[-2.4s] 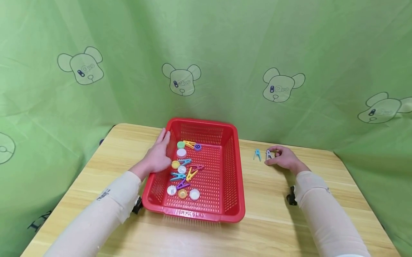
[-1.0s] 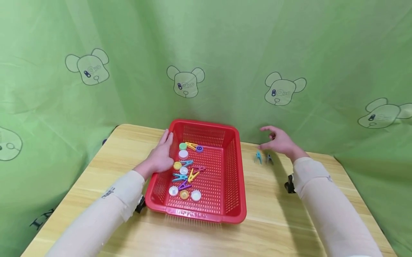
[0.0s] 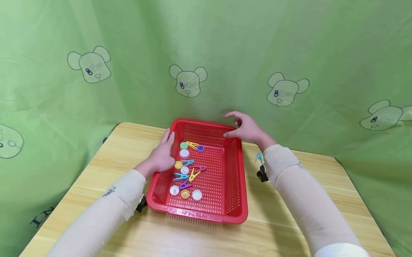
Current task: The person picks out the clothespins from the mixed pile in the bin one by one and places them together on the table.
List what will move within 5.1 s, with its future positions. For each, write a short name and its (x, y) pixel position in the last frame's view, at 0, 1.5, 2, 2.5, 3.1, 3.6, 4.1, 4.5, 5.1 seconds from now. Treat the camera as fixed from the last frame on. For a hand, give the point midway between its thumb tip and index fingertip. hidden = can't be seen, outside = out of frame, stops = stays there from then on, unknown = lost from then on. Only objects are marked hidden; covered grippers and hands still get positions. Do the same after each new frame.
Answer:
right hand: (235, 126) (208, 131) (205, 139) (206, 147) (207, 150) (206, 149) (202, 146) (201, 147) (200, 150)

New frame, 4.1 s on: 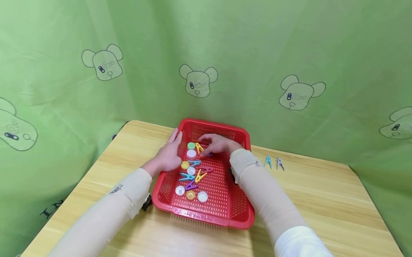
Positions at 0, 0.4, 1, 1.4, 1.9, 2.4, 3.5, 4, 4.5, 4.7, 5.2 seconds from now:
yellow clothespin: (199, 148) (199, 148) (199, 149) (199, 150) (199, 150) (199, 150) (205, 147) (206, 145) (209, 140) (211, 138) (221, 136)
right hand: (210, 147) (209, 148) (208, 150) (208, 152) (208, 151) (209, 152) (214, 149) (216, 148) (218, 143) (221, 141) (230, 139)

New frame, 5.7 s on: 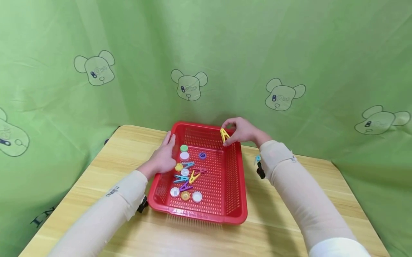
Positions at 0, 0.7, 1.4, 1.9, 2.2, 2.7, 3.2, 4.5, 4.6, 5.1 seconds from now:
yellow clothespin: (224, 133) (245, 134) (260, 142) (270, 149) (275, 151) (281, 156) (282, 160) stops
right hand: (233, 138) (253, 138) (267, 146) (277, 153) (281, 154) (286, 158) (288, 162) (286, 164) (286, 164) (288, 157)

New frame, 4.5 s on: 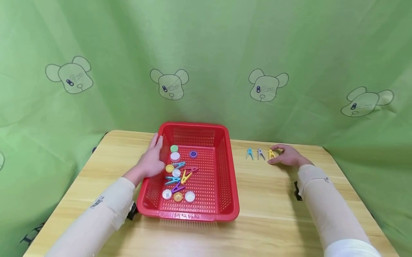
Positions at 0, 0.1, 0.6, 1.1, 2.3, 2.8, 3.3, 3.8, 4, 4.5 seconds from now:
right hand: (278, 155) (278, 155) (280, 148) (271, 141) (232, 130) (217, 129) (207, 134) (203, 145) (200, 148) (198, 149)

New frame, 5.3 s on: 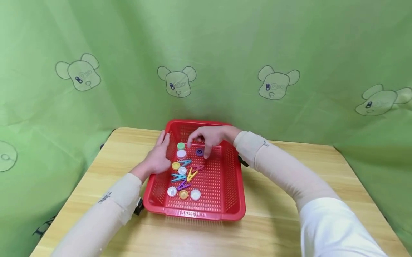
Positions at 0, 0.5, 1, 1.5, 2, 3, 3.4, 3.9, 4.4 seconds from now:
pink clothespin: (198, 167) (198, 167) (198, 167) (197, 166) (197, 166) (198, 166) (199, 164) (202, 161) (207, 154)
right hand: (206, 153) (207, 161) (207, 163) (205, 165) (206, 166) (207, 166) (207, 164) (212, 160) (216, 155)

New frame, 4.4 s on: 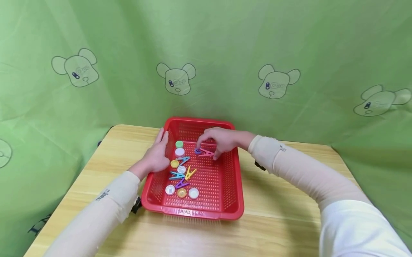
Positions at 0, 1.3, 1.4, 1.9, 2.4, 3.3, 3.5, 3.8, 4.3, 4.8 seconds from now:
pink clothespin: (206, 153) (219, 143) (221, 144) (231, 146) (244, 147) (257, 159) (258, 160) (256, 163) (256, 167) (256, 168)
right hand: (215, 154) (230, 144) (232, 145) (242, 147) (255, 148) (268, 162) (269, 163) (268, 166) stops

